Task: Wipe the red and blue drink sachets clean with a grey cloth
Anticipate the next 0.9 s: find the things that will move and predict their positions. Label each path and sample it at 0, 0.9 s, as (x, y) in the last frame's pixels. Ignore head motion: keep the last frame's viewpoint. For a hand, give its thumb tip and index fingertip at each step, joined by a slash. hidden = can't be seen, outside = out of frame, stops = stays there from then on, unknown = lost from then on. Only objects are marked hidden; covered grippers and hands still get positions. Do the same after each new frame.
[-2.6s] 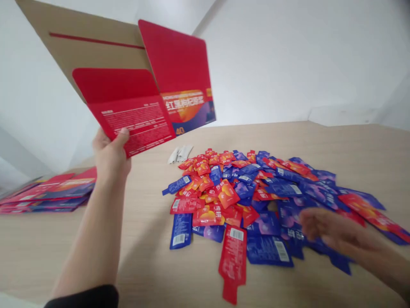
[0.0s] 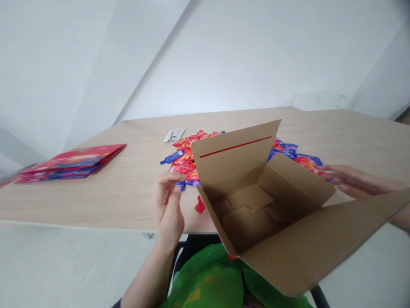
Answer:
left hand: (181, 188)/(180, 182) (234, 226)/(228, 237)
right hand: (330, 186)/(321, 175) (305, 199)/(286, 194)

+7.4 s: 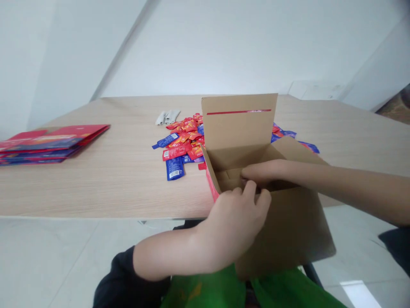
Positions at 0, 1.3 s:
red printed cardboard box: (259, 180) (269, 174)
left hand: (258, 219)/(260, 196) (266, 207)/(265, 206)

